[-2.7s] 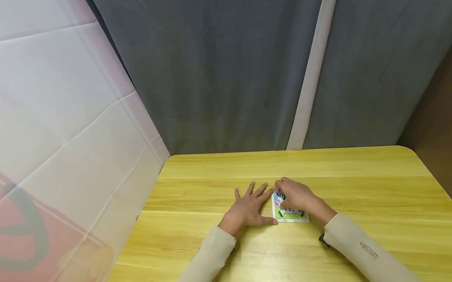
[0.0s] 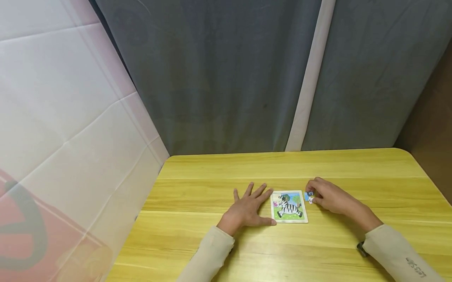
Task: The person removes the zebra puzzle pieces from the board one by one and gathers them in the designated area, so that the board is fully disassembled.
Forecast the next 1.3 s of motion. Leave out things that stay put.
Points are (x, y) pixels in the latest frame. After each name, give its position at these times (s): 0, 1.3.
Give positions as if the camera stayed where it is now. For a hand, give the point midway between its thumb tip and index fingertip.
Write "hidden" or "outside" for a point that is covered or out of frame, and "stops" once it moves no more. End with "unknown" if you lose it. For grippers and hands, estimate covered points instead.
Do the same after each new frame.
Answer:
right hand: (297, 196) (274, 198)

